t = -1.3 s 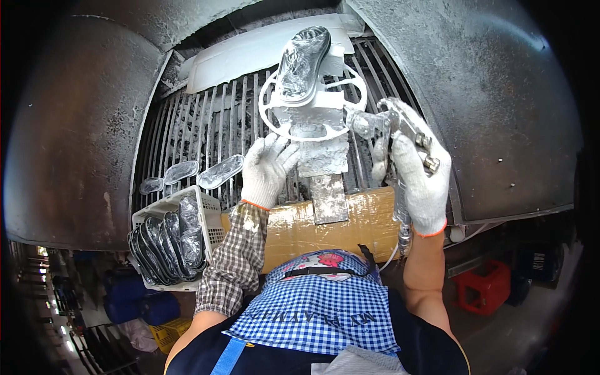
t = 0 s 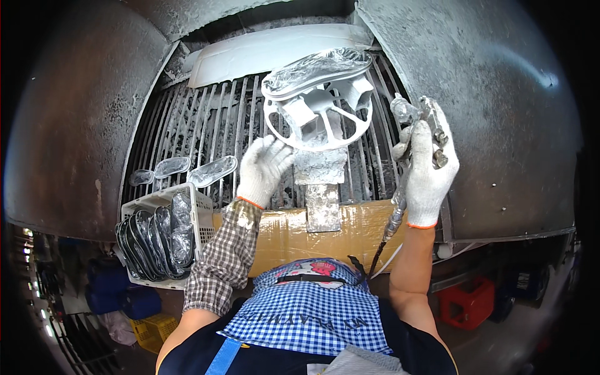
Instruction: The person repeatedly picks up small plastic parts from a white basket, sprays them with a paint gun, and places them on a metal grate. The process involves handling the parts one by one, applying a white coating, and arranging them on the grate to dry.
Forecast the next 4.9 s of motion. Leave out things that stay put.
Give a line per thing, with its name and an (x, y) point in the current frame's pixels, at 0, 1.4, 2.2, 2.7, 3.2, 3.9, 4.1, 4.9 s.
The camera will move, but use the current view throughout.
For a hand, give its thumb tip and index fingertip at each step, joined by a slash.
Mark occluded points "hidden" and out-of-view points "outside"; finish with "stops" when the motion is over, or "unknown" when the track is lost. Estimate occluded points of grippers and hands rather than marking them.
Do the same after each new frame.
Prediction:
paint spray gun: (422, 122) (415, 123) (443, 133) (427, 148) (426, 146) (399, 135) (395, 128) (437, 120)
left hand: (258, 139)/(274, 139) (274, 145)/(292, 143) (253, 139)/(273, 134) (287, 147)/(306, 142) (262, 142)/(284, 137) (262, 148)/(275, 149) (276, 155)/(290, 155) (272, 149)/(285, 144)
right hand: (416, 125)/(422, 104) (416, 125)/(419, 103) (443, 139)/(445, 115) (437, 156)/(437, 129) (433, 157)/(433, 130) (402, 144)/(400, 118) (398, 135)/(396, 112) (437, 124)/(445, 105)

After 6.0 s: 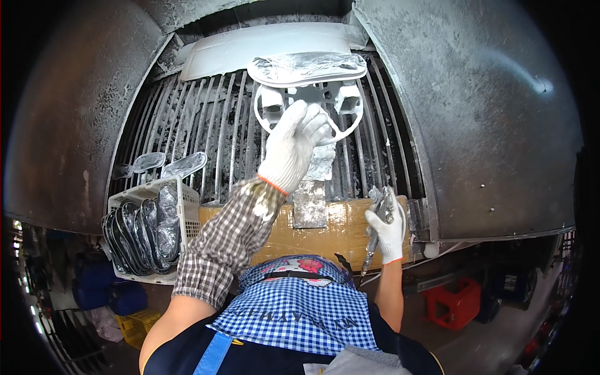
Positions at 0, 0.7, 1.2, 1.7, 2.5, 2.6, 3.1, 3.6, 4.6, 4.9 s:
paint spray gun: (383, 204) (381, 218) (383, 217) (380, 214) (375, 210) (377, 210) (372, 209) (373, 210) (377, 203) (350, 194)
film-masked shoe sole: (307, 68) (301, 65) (194, 88) (228, 164) (221, 161) stops
film-masked shoe sole: hidden hidden hidden (169, 218) (169, 218) (169, 218) (171, 219) (164, 215) (302, 143) (331, 156)
left hand: (296, 106)/(305, 102) (329, 81)/(325, 71) (193, 94)/(197, 86) (227, 167)/(231, 163) (255, 182)/(256, 179) (239, 189)/(236, 182) (177, 246)/(160, 249) (154, 239)/(143, 235) (249, 158)/(266, 135) (279, 173)/(310, 152)
right hand: (368, 212)/(387, 188) (370, 221)/(381, 207) (374, 224)/(390, 206) (371, 220)/(386, 200) (368, 217)/(380, 197) (367, 217)/(378, 198) (364, 215)/(374, 195) (365, 215)/(375, 195) (366, 210)/(381, 186) (339, 214)/(357, 169)

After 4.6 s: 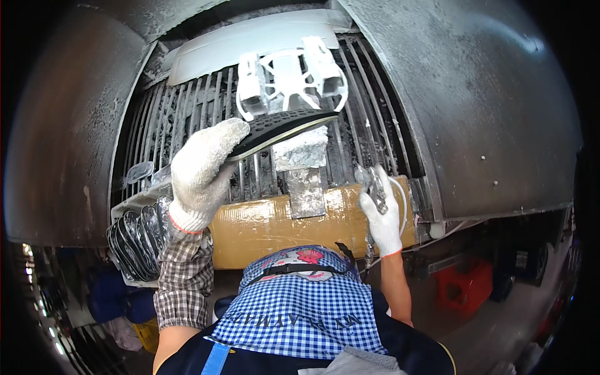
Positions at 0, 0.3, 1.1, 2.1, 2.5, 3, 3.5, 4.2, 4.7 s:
paint spray gun: (373, 186) (340, 179) (371, 195) (372, 194) (372, 194) (378, 174) (285, 101) (329, 86) (356, 88)
film-masked shoe sole: (279, 131) (312, 141) (268, 43) (282, 50) (282, 53) stops
left hand: (229, 154)/(241, 128) (262, 165)/(289, 140) (206, 64)/(207, 51) (238, 49)/(232, 45) (238, 57)/(234, 54) (242, 127)/(235, 117) (286, 136)/(295, 123) (295, 143)/(299, 125) (294, 144)/(299, 125)
right hand: (362, 194)/(376, 168) (330, 201)/(344, 152) (361, 203)/(376, 177) (362, 201)/(377, 176) (362, 200)/(377, 176) (370, 181)/(379, 157) (282, 126)/(291, 71) (325, 101)/(333, 70) (357, 93)/(364, 66)

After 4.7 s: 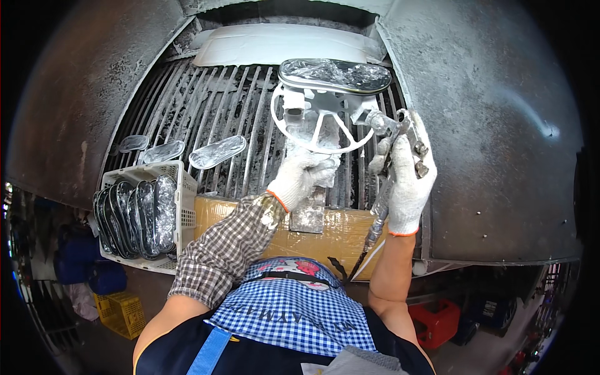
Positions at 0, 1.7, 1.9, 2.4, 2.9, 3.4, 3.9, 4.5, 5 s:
paint spray gun: (398, 131) (439, 150) (441, 157) (435, 158) (409, 157) (398, 133) (408, 125) (388, 132) (414, 128)
left hand: (317, 161)/(323, 144) (272, 138)/(282, 128) (263, 129)/(266, 126) (296, 151)/(304, 141) (284, 144)/(294, 133) (266, 135)/(275, 129) (259, 128)/(266, 124) (285, 144)/(298, 137) (276, 140)/(291, 131)
right hand: (400, 137)/(408, 113) (444, 158)/(450, 136) (445, 167)/(450, 142) (439, 172)/(442, 146) (415, 166)/(415, 138) (399, 140)/(402, 116) (406, 131)/(413, 112) (387, 142)/(388, 115) (412, 133)/(419, 113)

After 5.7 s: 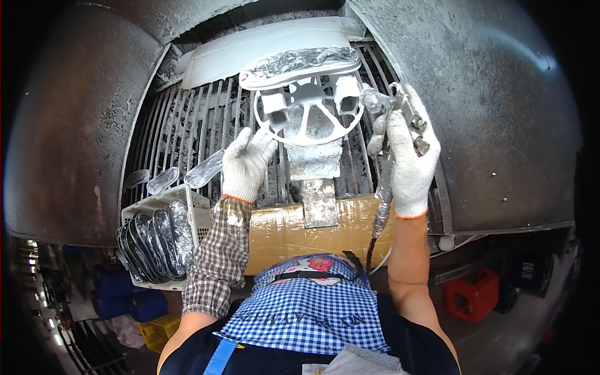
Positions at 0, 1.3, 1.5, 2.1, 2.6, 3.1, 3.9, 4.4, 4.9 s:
paint spray gun: (394, 106) (417, 134) (408, 135) (381, 142) (391, 104) (380, 108) (389, 176) (386, 195) (380, 200)
film-masked shoe sole: (299, 67) (299, 67) (299, 67) (299, 67) (299, 67) (299, 67) (299, 67) (297, 61) (183, 101)
left hand: (244, 135)/(252, 130) (254, 143)/(263, 138) (276, 149)/(286, 146) (257, 144)/(274, 134) (248, 140)/(263, 135) (266, 144)/(282, 133) (293, 99)/(300, 93) (298, 66)/(302, 63) (171, 106)/(177, 100)
right hand: (391, 117)/(399, 89) (422, 147)/(427, 115) (420, 146)/(423, 113) (384, 154)/(386, 117) (392, 115)/(394, 86) (372, 123)/(384, 90) (388, 183)/(390, 160) (382, 202)/(387, 180) (376, 202)/(382, 181)

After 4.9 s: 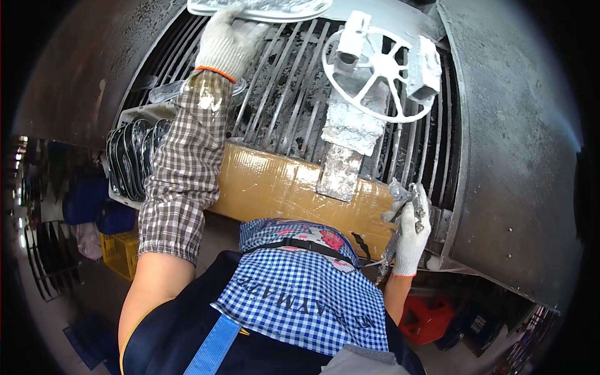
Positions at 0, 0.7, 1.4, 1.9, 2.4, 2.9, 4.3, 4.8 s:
paint spray gun: (411, 202) (404, 197) (399, 194) (396, 192) (394, 189) (398, 197) (409, 210) (419, 196)
film-masked shoe sole: (260, 7) (276, 119) (258, 106) stops
film-masked shoe sole: (181, 154) (181, 154) (181, 154) (183, 146) (180, 150) (200, 53) (406, 38) (406, 38)
left hand: (242, 7)/(251, 5) (269, 119)/(273, 116) (269, 114)/(266, 107) (184, 154)/(172, 154) (175, 175)/(172, 173) (146, 76)/(144, 66) (349, 5)/(343, 2) (310, 42)/(302, 34)
right hand: (409, 202)/(418, 185) (403, 201)/(409, 182) (402, 197)/(406, 182) (399, 194)/(402, 178) (393, 191)/(400, 174) (394, 200)/(405, 182) (405, 212)/(416, 196) (415, 200)/(427, 183)

